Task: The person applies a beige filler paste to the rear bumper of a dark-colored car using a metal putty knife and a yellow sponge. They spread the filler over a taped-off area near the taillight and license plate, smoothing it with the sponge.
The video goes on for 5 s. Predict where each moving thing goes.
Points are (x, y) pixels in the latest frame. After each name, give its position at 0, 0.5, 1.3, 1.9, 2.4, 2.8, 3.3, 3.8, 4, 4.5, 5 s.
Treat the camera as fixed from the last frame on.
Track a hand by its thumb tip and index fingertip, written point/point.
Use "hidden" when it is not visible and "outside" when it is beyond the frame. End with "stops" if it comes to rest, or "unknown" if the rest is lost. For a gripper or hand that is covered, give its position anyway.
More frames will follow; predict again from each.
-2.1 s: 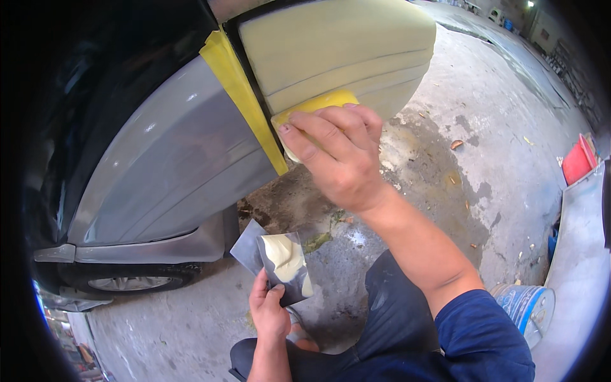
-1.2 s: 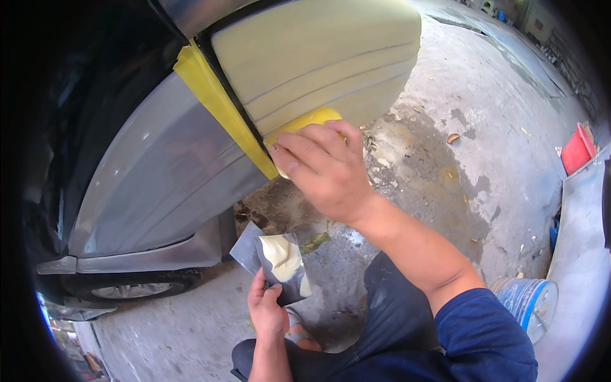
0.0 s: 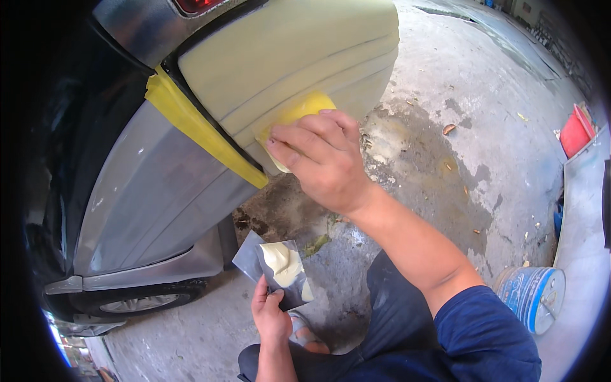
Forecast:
yellow plastic spreader: (297, 113) (288, 117) (345, 103) (317, 103) (241, 160) (327, 103) (345, 110) (350, 86) (353, 94) (325, 92) (328, 90)
right hand: (288, 156)/(278, 145) (279, 165)/(271, 155) (346, 126)/(336, 118) (331, 120)/(320, 104) (257, 177)/(252, 155) (338, 123)/(327, 104) (344, 133)/(335, 120) (346, 116)/(337, 106) (347, 125)/(337, 114) (314, 130)/(304, 118) (322, 126)/(314, 114)

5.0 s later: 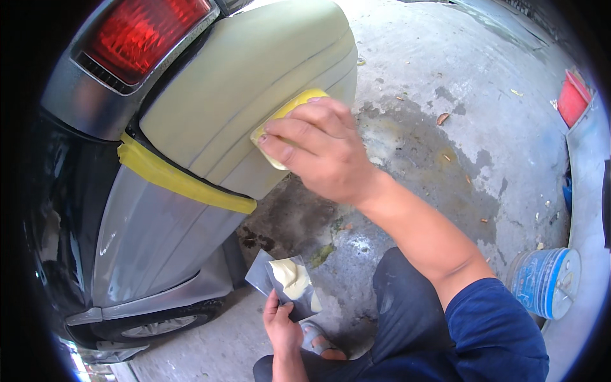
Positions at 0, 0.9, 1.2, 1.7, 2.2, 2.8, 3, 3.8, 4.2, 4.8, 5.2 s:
yellow plastic spreader: (284, 117) (276, 137) (237, 189) (335, 232) (352, 283) (367, 256) (396, 170) (367, 62) (352, 71) (298, 106) (324, 129)
metal putty knives with beige filler: (285, 283) (286, 283) (289, 280) (288, 272) (289, 265) (292, 254) (294, 252) (312, 239) (310, 241) (306, 250) (312, 242)
left hand: (290, 307)/(283, 282) (289, 306)/(283, 283) (292, 304)/(286, 280) (289, 297)/(279, 270) (300, 292)/(280, 263) (317, 290)/(294, 265) (312, 284)/(297, 261) (316, 269)/(314, 248) stops
right hand: (285, 154)/(275, 144) (292, 145)/(282, 131) (255, 199)/(244, 183) (340, 238)/(328, 219) (352, 287)/(341, 274) (383, 259)/(370, 254) (398, 180)/(386, 166) (374, 67)/(361, 54) (368, 87)/(354, 70) (310, 133)/(304, 112) (342, 147)/(331, 126)

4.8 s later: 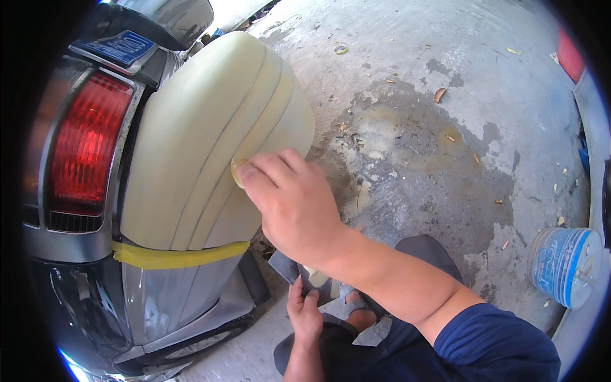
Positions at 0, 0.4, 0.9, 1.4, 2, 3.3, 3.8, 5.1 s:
yellow plastic spreader: (238, 170) (266, 188) (346, 274) (367, 201) (304, 146) (291, 177) (304, 144) (279, 216)
left hand: (314, 291)/(309, 272) (314, 289)/(309, 268) (312, 291)/(303, 263) (303, 294)/(297, 267) (305, 296)/(300, 269) (307, 296)/(302, 270) (309, 295)/(304, 270) (312, 294)/(307, 268)
right hand: (256, 193)/(245, 173) (291, 200)/(272, 184) (355, 280)/(343, 268) (372, 203)/(357, 174) (306, 128)/(294, 75) (304, 179)/(288, 115) (309, 132)/(285, 74) (299, 211)/(258, 137)

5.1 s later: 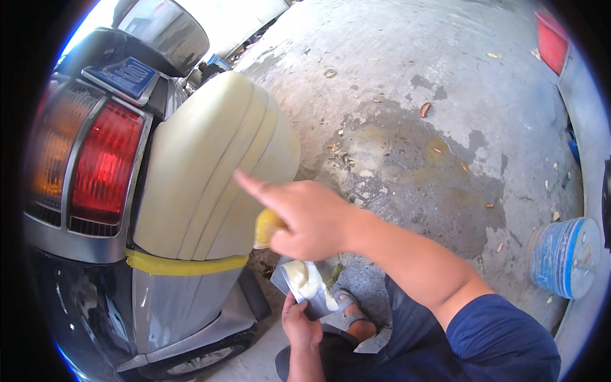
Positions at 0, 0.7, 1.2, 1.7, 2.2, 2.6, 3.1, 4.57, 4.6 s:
yellow plastic spreader: (267, 227) (339, 238) (358, 234) (371, 158) (321, 90) (282, 86) (261, 87) (272, 130) (283, 126)
metal putty knives with beige filler: (305, 285) (304, 272) (298, 260) (338, 266) (348, 308) (340, 324) (412, 333) (363, 328) (356, 318)
left hand: (305, 304)/(301, 280) (311, 296)/(298, 273) (317, 292)/(303, 272) (340, 287)/(335, 264) (333, 322)/(344, 300) (325, 348)/(339, 325) (396, 357)/(398, 331) (350, 345)/(354, 319) (347, 337)/(350, 311)
right hand: (285, 224)/(248, 163) (355, 261)/(336, 253) (375, 243)/(360, 237) (379, 154)/(369, 141) (328, 92)/(315, 88) (297, 88)/(282, 83) (279, 88)/(263, 84) (295, 143)/(276, 123) (308, 140)/(288, 117)

